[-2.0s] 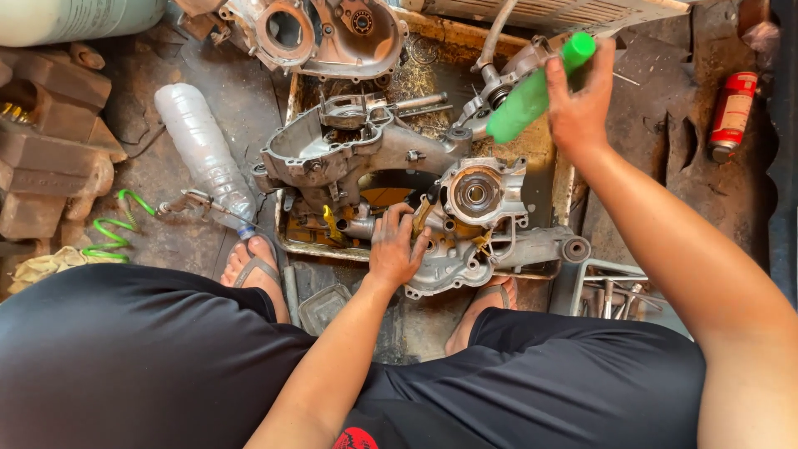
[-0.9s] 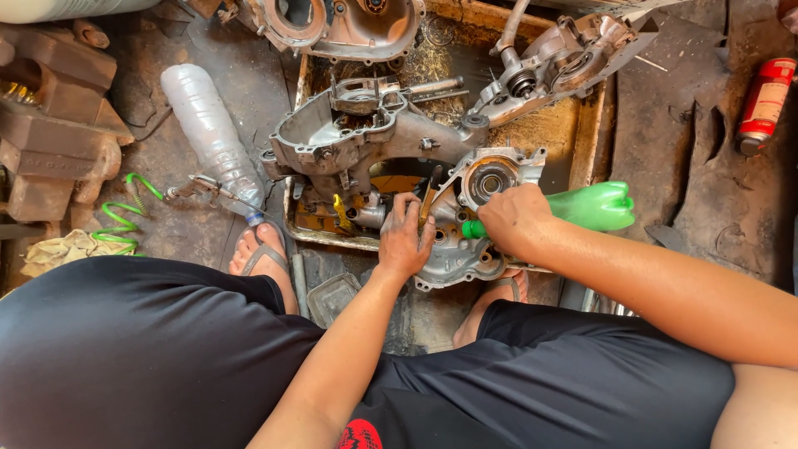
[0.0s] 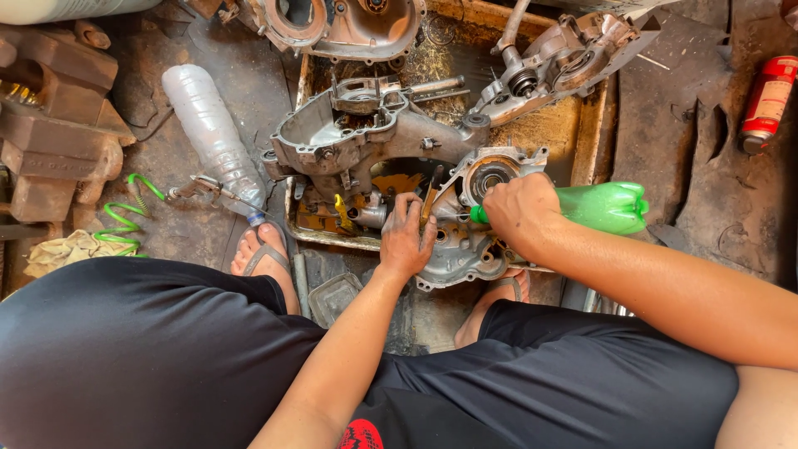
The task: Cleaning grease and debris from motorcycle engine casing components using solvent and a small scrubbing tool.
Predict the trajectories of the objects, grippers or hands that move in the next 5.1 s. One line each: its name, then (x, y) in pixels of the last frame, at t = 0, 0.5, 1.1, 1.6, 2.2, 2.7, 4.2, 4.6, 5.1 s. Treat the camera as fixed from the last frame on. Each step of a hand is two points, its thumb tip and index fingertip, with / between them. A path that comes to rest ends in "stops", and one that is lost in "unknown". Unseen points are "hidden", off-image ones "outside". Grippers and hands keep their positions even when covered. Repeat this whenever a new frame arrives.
green plastic bottle: (574, 210) (591, 216) (574, 228) (596, 210) (564, 133) (541, 135) stops
small brown scrubbing pad: (430, 196) (430, 197) (428, 201) (429, 198) (430, 200) (444, 204) hidden hidden (436, 245)
left hand: (432, 218)/(423, 212) (432, 218)/(424, 212) (435, 221)/(426, 214) (433, 221)/(425, 212) (434, 220)/(424, 210) (449, 223)/(433, 216) (408, 208)/(412, 201) stops
right hand: (503, 202)/(506, 207) (519, 212)/(525, 223) (512, 245)/(511, 243) (511, 231)/(522, 210) (547, 128)/(564, 113) (553, 137)/(560, 117) (449, 257)/(449, 252) (449, 252)/(449, 247) (445, 258)/(445, 253)

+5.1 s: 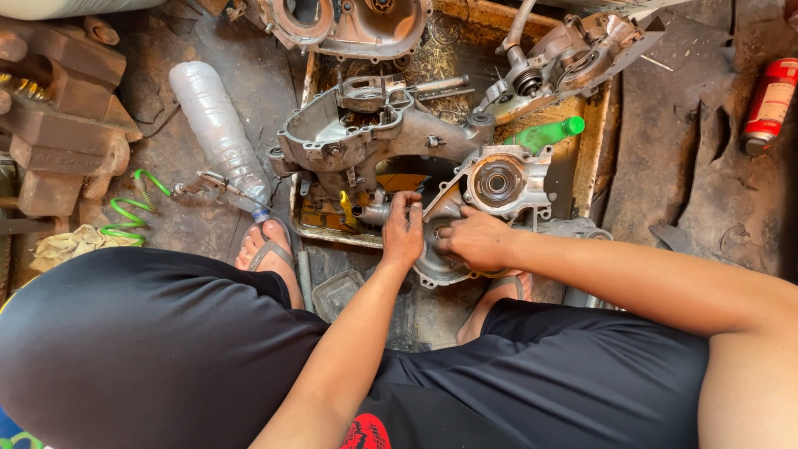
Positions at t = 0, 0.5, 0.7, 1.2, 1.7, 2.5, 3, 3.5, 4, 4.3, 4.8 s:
small brown scrubbing pad: (441, 242) (446, 247) (448, 249) (453, 254) hidden hidden hidden (453, 252) (438, 244) stops
right hand: (450, 255)/(450, 250) (457, 248)/(453, 244) (457, 250)/(453, 246) (463, 263)/(462, 257) (452, 257)/(448, 249) (451, 254)/(450, 251) (461, 252)/(460, 249) (456, 264)/(458, 256) (469, 259)/(453, 253) (467, 247)/(464, 245) (465, 250)/(460, 246)

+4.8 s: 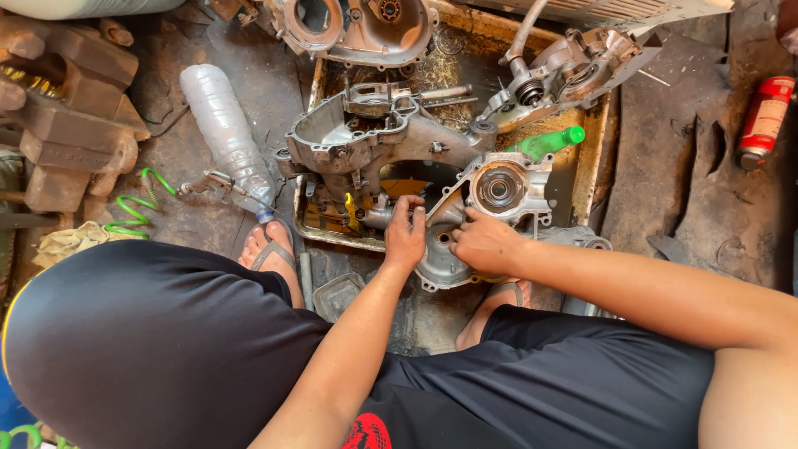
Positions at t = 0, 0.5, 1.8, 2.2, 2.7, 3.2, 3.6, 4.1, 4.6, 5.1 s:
small brown scrubbing pad: (446, 248) (451, 248) hidden hidden hidden hidden hidden (456, 261) (454, 253) (452, 243)
right hand: (467, 253)/(462, 250) (440, 258)/(449, 256) (455, 262)/(455, 254) (456, 262)/(458, 255) (464, 258)/(468, 255) (458, 259)/(460, 254) (463, 260)/(465, 256) (453, 262)/(457, 253) (445, 245)/(454, 243) (439, 251)/(444, 250)

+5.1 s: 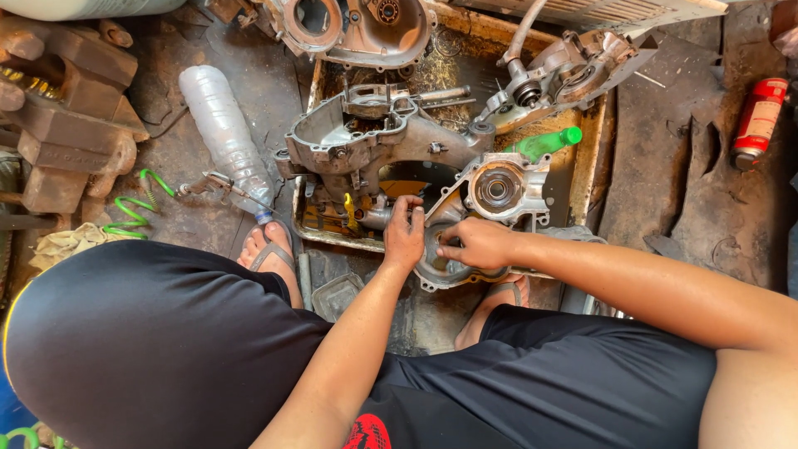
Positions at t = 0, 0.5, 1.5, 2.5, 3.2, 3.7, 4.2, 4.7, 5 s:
left hand: (416, 208)/(420, 202) (416, 209)/(420, 203) (417, 211)/(419, 204) (415, 210)/(419, 203) (417, 209)/(421, 203) (422, 200)/(422, 198) (420, 199)/(423, 208) (458, 182)/(442, 187) (464, 181)/(460, 186)
right hand: (437, 252)/(442, 251) (437, 239)/(438, 241) (466, 265)/(463, 251) (455, 261)/(453, 256) (455, 263)/(457, 251) (454, 252)/(456, 245) (457, 248)/(456, 242) (467, 259)/(463, 253) (460, 259)/(457, 253)

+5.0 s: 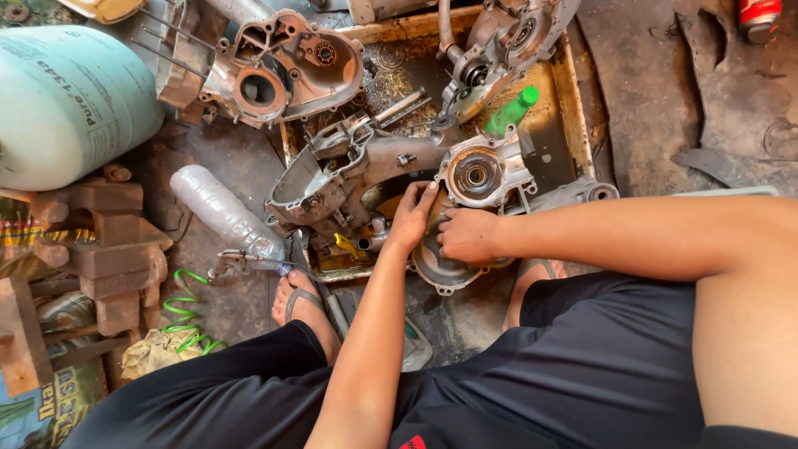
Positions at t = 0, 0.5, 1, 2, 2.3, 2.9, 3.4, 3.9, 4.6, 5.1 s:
left hand: (434, 182)/(436, 185) (436, 183)/(437, 189) (435, 184)/(436, 187) (436, 185)/(436, 190) (436, 186)/(436, 189) (434, 186)/(436, 189) (436, 192)/(437, 198) (436, 197)/(437, 206) stops
right hand: (460, 256)/(456, 250) (453, 259)/(458, 255) (452, 252)/(450, 251) (453, 251)/(452, 251) (466, 263)/(468, 257) (463, 269)/(463, 264) (472, 268)/(471, 266) (472, 265)/(474, 261) (464, 264)/(459, 259) (461, 265)/(465, 262)

